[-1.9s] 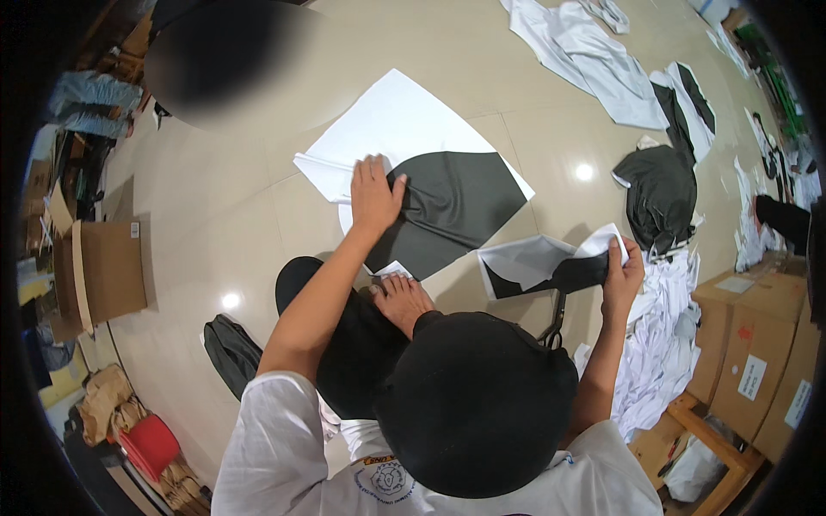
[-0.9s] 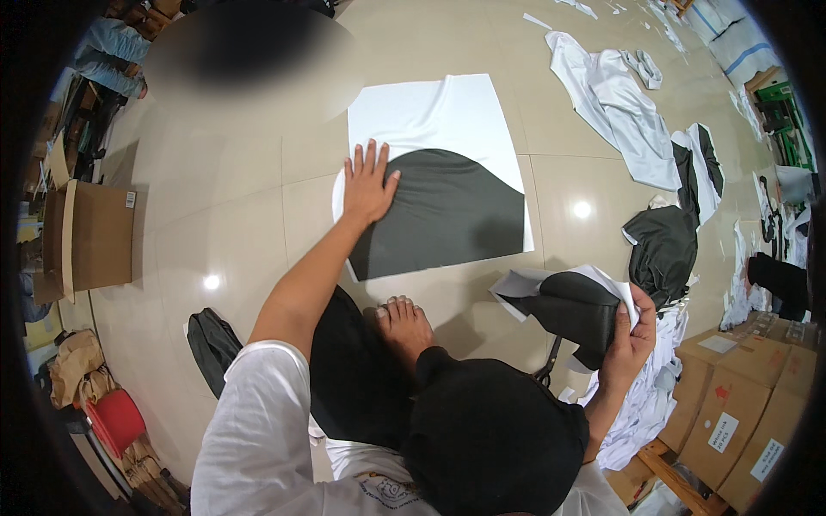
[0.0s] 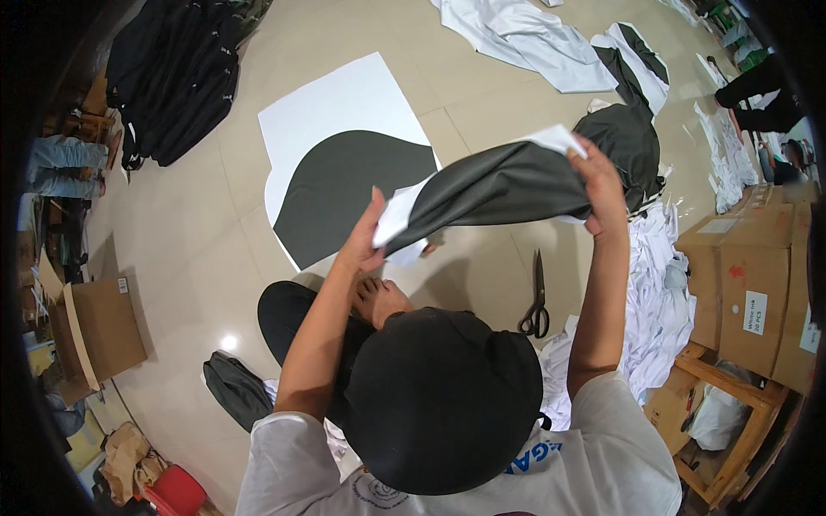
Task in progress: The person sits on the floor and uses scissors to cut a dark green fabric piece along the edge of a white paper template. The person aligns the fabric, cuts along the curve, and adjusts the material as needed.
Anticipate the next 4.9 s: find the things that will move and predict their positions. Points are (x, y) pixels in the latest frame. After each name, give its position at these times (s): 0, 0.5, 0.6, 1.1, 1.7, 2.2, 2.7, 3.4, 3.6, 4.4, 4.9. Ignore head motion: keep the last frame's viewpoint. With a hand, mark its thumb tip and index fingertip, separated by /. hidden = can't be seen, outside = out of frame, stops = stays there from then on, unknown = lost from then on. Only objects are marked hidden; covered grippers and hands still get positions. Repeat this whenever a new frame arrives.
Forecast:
dark green sleeve piece with white border: (488, 188) (461, 232) (463, 234) (459, 238) (408, 254) (395, 263) (305, 123) (348, 174) (353, 177) (355, 190) (355, 191)
left hand: (382, 188)/(429, 195) (403, 245)/(386, 237) (399, 247)/(385, 241) (371, 250)/(386, 248) (303, 279)/(311, 275) (277, 278)/(281, 273) (195, 174)/(192, 170) (276, 216)/(263, 215) (286, 227)/(267, 224) (289, 241)/(273, 236) (289, 247)/(272, 241)
right hand: (569, 151)/(561, 139) (501, 264)/(528, 245) (502, 271)/(524, 258) (535, 238)/(528, 236) (523, 200)/(511, 207) (505, 194)/(496, 204) (419, 61)/(414, 70) (424, 152)/(429, 160) (432, 154)/(434, 161) (438, 172)/(448, 169) (447, 182)/(456, 176)

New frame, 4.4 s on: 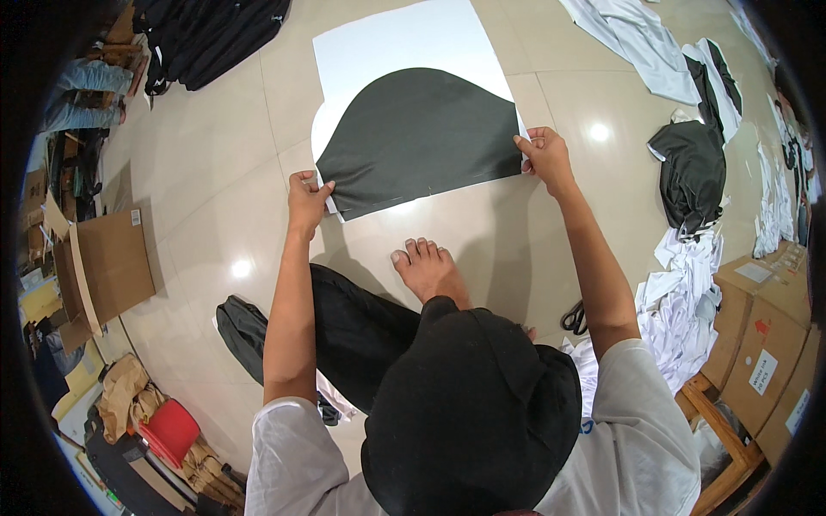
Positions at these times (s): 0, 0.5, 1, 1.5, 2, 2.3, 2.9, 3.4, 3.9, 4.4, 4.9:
left hand: (332, 185)/(313, 176) (331, 191)/(312, 182) (335, 200)/(314, 188) (335, 205)/(314, 191) (334, 206)/(314, 192) (334, 206)/(315, 192) (335, 207)/(316, 192) (336, 207)/(314, 193) (337, 194)/(326, 199) (341, 200)/(323, 197) (340, 202)/(323, 198)
right hand: (515, 141)/(524, 139) (521, 153)/(531, 149) (526, 157)/(535, 152) (527, 160)/(537, 154) (526, 164)/(538, 158) (525, 164)/(537, 158) (523, 165)/(538, 160) (524, 165)/(540, 160) (521, 161)/(530, 164) (522, 160)/(530, 157) (522, 159)/(529, 157)

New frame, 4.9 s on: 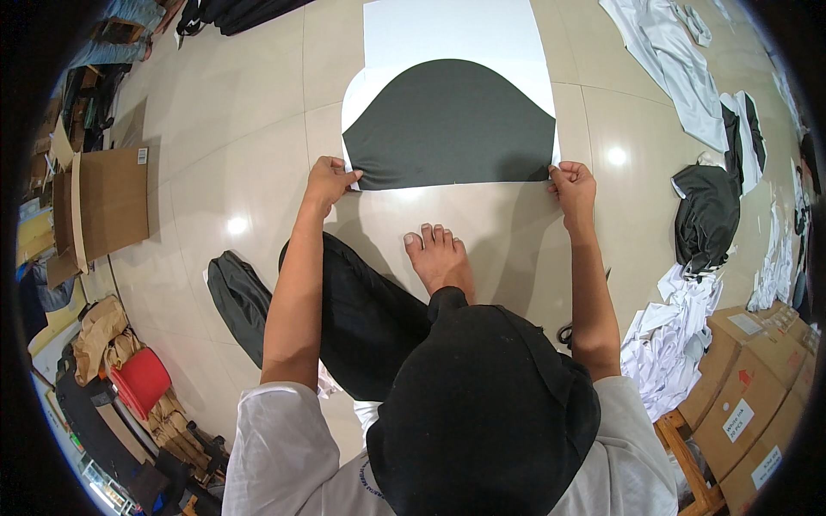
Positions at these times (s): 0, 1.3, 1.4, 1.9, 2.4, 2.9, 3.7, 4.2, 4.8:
left hand: (360, 173)/(342, 166) (356, 177)/(343, 174) (357, 171)/(345, 169) (358, 181)/(344, 175) (356, 182)/(341, 175) (356, 183)/(339, 175) (353, 110)/(341, 115) (357, 101)/(346, 107) (358, 101)/(343, 97)

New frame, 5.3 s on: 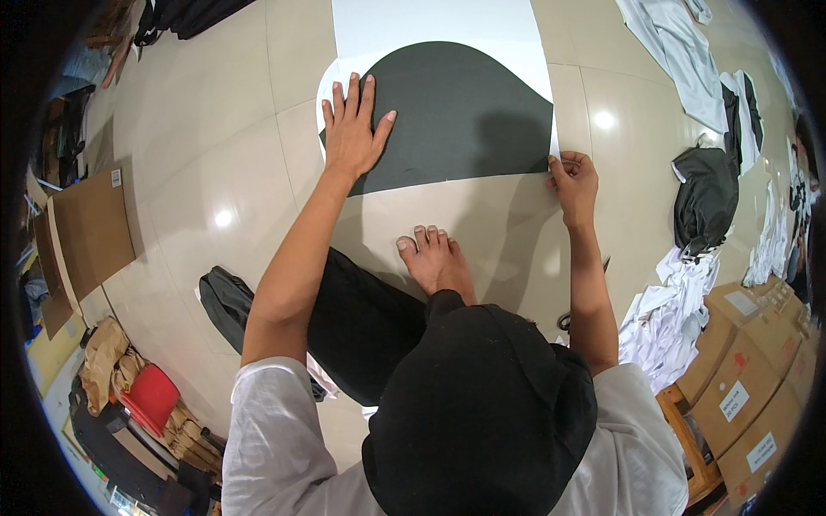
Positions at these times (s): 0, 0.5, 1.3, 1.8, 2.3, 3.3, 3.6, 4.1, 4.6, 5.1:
left hand: (393, 114)/(370, 79) (440, 119)/(419, 79) (422, 66)/(410, 42) (403, 59)/(398, 49) (421, 72)/(415, 50) (419, 91)/(395, 56) (463, 143)/(450, 100) (362, 126)/(342, 105) (350, 180)/(331, 179) (348, 178)/(334, 176)
right hand: (552, 158)/(561, 156) (549, 157)/(554, 159) (525, 75)/(527, 65) (491, 47)/(490, 41) (490, 49)/(494, 38) (571, 122)/(578, 113) (558, 160)/(570, 157) (546, 152)/(553, 154) stops

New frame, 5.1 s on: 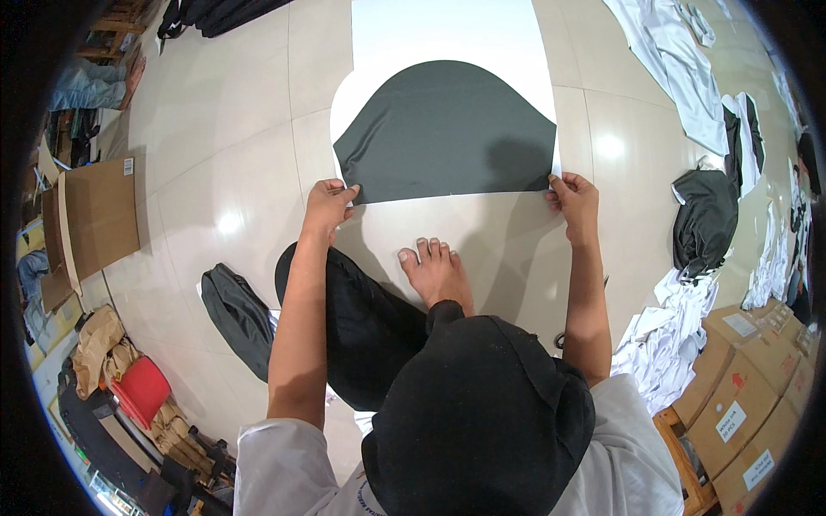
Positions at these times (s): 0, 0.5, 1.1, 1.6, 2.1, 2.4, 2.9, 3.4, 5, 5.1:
dark green sleeve piece with white border: (447, 132) (442, 137) (437, 150) stops
black scissors: (561, 339) (561, 339) (561, 339) (594, 322) stops
left hand: (356, 187)/(342, 185) (346, 194)/(325, 187) (362, 196)/(336, 171) (515, 188)/(504, 146) (514, 183)/(501, 142) (482, 136)/(462, 99) (454, 105)/(442, 72) (402, 81)/(401, 76) (446, 108)/(434, 78) (446, 108)/(434, 77)
right hand: (552, 176)/(552, 179) (550, 182)/(552, 183) (555, 212)/(564, 212) (575, 323)/(587, 320) (562, 339)/(577, 333) (564, 336)/(577, 334) (562, 337)/(576, 335) (563, 341)/(577, 338) (571, 340)/(579, 338) (571, 340)/(578, 337)

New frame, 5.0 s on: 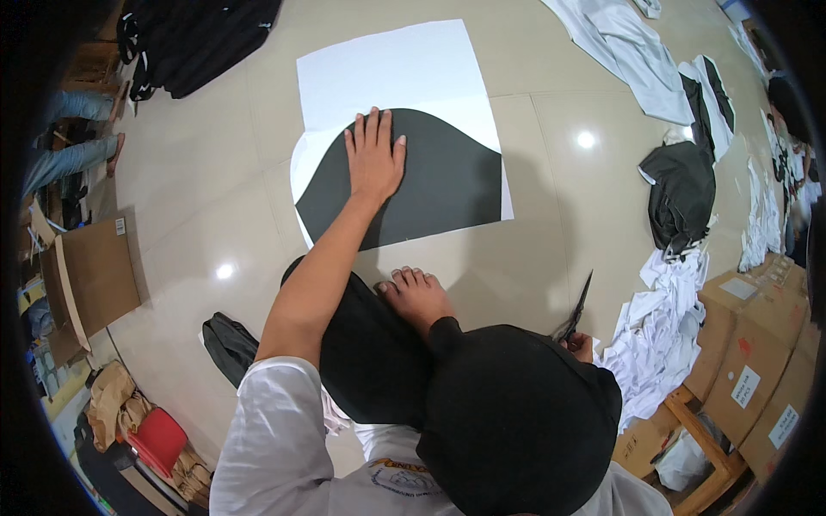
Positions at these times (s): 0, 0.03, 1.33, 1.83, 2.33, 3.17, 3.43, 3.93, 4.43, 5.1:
black scissors: (576, 316) (576, 314) (503, 275) (500, 268) (500, 265) (500, 265) (502, 258) (501, 253) stops
right hand: (564, 339)/(572, 336) (564, 339)/(571, 335) (491, 293)/(497, 307) (488, 283)/(491, 297) (488, 281)/(493, 293) (490, 283)/(492, 294) (491, 274)/(494, 289) (488, 270)/(492, 284) stops

